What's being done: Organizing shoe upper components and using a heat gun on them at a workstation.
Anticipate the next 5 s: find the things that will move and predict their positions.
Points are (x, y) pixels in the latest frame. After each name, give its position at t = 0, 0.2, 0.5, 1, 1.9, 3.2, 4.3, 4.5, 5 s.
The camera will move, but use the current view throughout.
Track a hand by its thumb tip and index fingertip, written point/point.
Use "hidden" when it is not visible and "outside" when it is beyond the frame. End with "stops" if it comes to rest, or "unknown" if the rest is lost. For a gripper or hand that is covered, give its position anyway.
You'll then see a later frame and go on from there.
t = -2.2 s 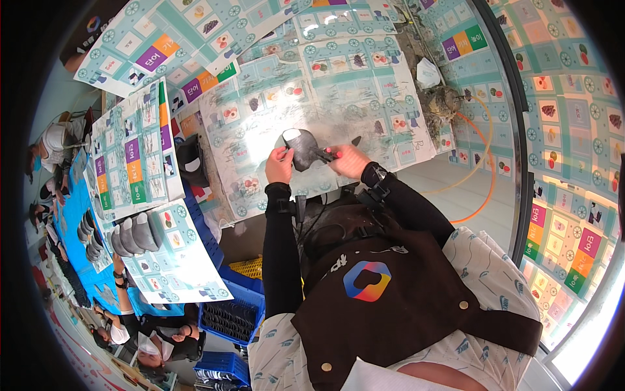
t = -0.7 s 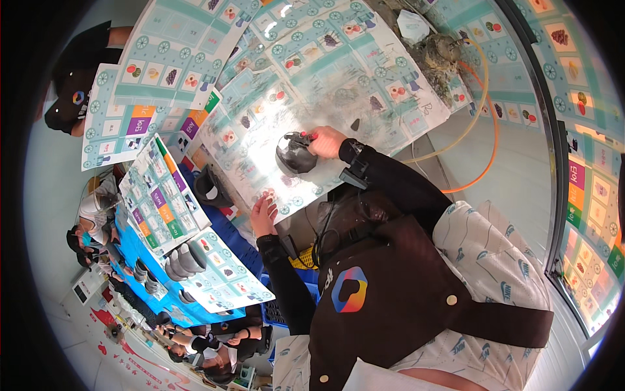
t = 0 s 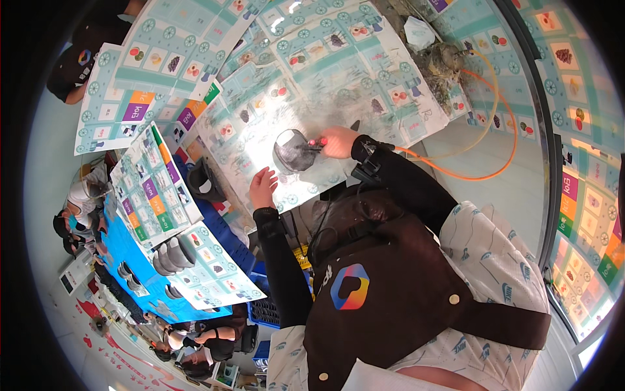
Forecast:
black spray gun with red knob: (312, 146) (313, 157) (311, 138) (401, 101) (418, 91) (435, 120) (413, 82) (416, 81) (360, 122)
dark shoe upper piece with white patch: (292, 151) (292, 151) (292, 151) (306, 144) (196, 244) stops
dark shoe upper piece with white patch: (201, 180) (201, 180) (201, 180) (201, 180) (201, 180) (312, 174) (297, 210) (299, 182) (309, 146)
left hand: (267, 170)/(268, 166) (272, 164)/(272, 162) (278, 158)/(278, 158) (297, 144)/(291, 150) (184, 249)/(182, 243) (289, 213)/(281, 195) (292, 213)/(288, 211) (293, 192)/(287, 189) (302, 148)/(296, 146)
right hand: (325, 149)/(323, 145) (329, 152)/(326, 150) (325, 139)/(322, 137) (404, 109)/(398, 102) (418, 105)/(416, 98) (320, 183)/(308, 153) (423, 96)/(425, 84) (427, 95)/(426, 80) (375, 137)/(363, 125)

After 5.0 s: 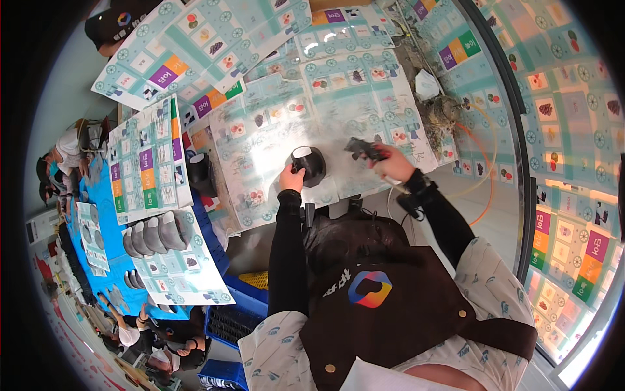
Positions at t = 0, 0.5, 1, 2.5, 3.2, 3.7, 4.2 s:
black spray gun with red knob: (363, 150) (326, 160) (331, 155) (336, 166) (340, 172) (319, 155) (314, 169)
left hand: (302, 166)/(296, 162) (298, 166)/(298, 164) (304, 163)/(302, 161) (300, 165)/(297, 162) (306, 163)/(298, 162) (277, 172)/(275, 171) (266, 183)/(264, 181)
right hand: (375, 164)/(367, 152) (332, 161)/(331, 154) (340, 160)/(339, 155) (344, 172)/(341, 168) (349, 173)/(349, 171) (328, 163)/(325, 157) (327, 171)/(328, 170)

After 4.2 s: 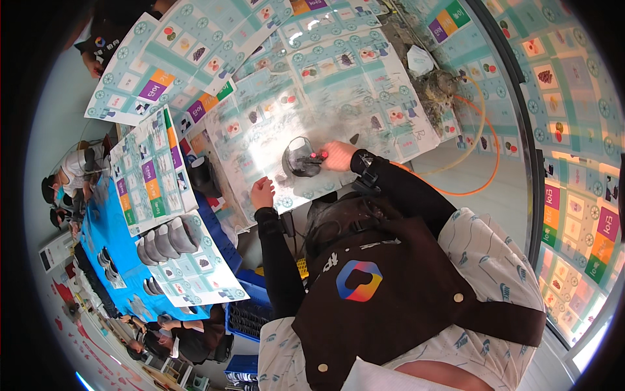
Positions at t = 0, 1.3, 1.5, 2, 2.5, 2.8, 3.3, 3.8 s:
black spray gun with red knob: (311, 158) (391, 133) (380, 140) (370, 158) (343, 165) (374, 186) (401, 172) (369, 152)
dark shoe upper piece with white patch: (300, 157) (187, 273) (172, 288) (167, 279) stops
dark shoe upper piece with white patch: (201, 173) (201, 173) (201, 173) (201, 173) (201, 173) (216, 161) (207, 168) (305, 158)
left hand: (268, 177)/(266, 175) (181, 274)/(178, 275) (166, 288)/(163, 289) (157, 277)/(156, 272) (201, 226)/(197, 215) (226, 150)/(218, 152) (219, 157)/(217, 156) (317, 156)/(305, 161)
right hand: (325, 159)/(326, 158) (401, 147)/(391, 138) (389, 153)/(380, 144) (378, 175)/(370, 162) (356, 185)/(351, 172) (383, 205)/(376, 192) (409, 187)/(402, 176) (383, 167)/(374, 157)

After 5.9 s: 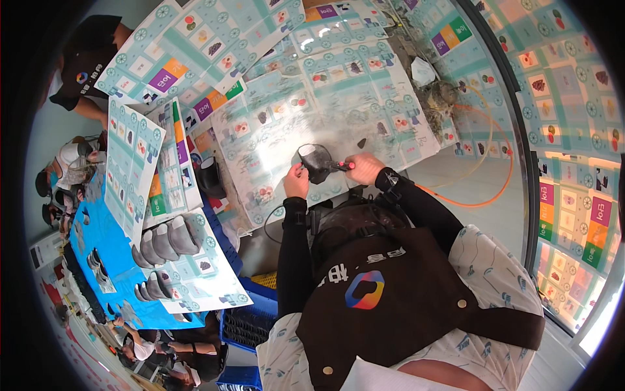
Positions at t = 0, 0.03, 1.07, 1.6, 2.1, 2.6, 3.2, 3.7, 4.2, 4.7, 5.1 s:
black spray gun with red knob: (338, 166) (337, 167) (345, 153) (336, 158) (324, 158) (330, 168) (389, 149) (387, 153) (367, 179) (374, 162) (363, 153)
dark shoe upper piece with white patch: (315, 162) (315, 163) (316, 162) (314, 163) (313, 164) (313, 164) (315, 169) (190, 293) (173, 273) (170, 281) (170, 281)
left hand: (304, 166)/(301, 162) (304, 166)/(301, 163) (309, 164)/(302, 162) (302, 166)/(294, 166) (271, 190)/(272, 187) (278, 176)/(278, 176) (305, 175)/(296, 177) (177, 293)/(174, 294) (158, 277)/(156, 271) (194, 270)/(190, 264) (289, 255)/(273, 245)
right hand: (348, 165)/(348, 160) (347, 166)/(347, 161) (353, 158)/(353, 154) (339, 169)/(338, 166) (335, 163)/(331, 157) (344, 170)/(346, 171) (399, 161)/(391, 154) (397, 164)/(387, 157) (380, 191)/(369, 183) (380, 172)/(370, 165) (372, 163)/(361, 159)

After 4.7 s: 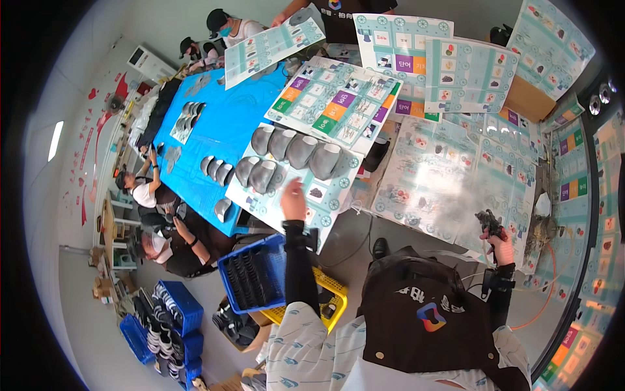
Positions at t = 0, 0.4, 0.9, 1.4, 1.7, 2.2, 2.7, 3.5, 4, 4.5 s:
black spray gun with red knob: (490, 225) (486, 216) (500, 208) (506, 216) (493, 208) (494, 211) (499, 209) (504, 217) stops
left hand: (296, 187)/(297, 181) (404, 235)/(398, 220) (457, 250)/(439, 217) (275, 386)/(364, 384) (272, 372)/outside (308, 254)/(365, 304) (359, 231)/(404, 286) (453, 234)/(456, 245) (433, 239)/(432, 254) (426, 241)/(432, 249)
right hand: (490, 235)/(486, 226) (486, 226)/(482, 219) (500, 219)/(496, 213) (505, 226)/(501, 220) (495, 220)/(489, 215) (496, 222)/(491, 215) (502, 221)/(497, 213) stops

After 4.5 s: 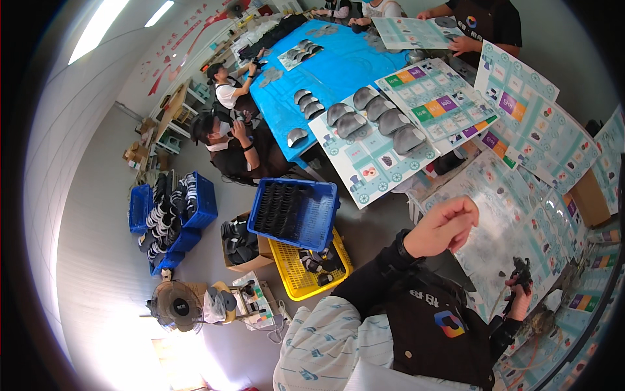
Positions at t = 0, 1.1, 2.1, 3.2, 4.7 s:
black spray gun with red knob: (521, 274) (521, 292) (519, 259) (498, 250) (494, 253)
dark shoe upper piece with white patch: (447, 162) (453, 157) (450, 257) (478, 238) (477, 240)
left hand: (469, 213)/(470, 224) (450, 166)/(442, 162) (445, 248)/(447, 245) (474, 234)/(474, 225) (472, 231)/(474, 227)
right hand: (517, 283)/(518, 274) (515, 303)/(517, 294) (516, 273)/(516, 265) (496, 255)/(499, 253) (492, 261)/(493, 258)

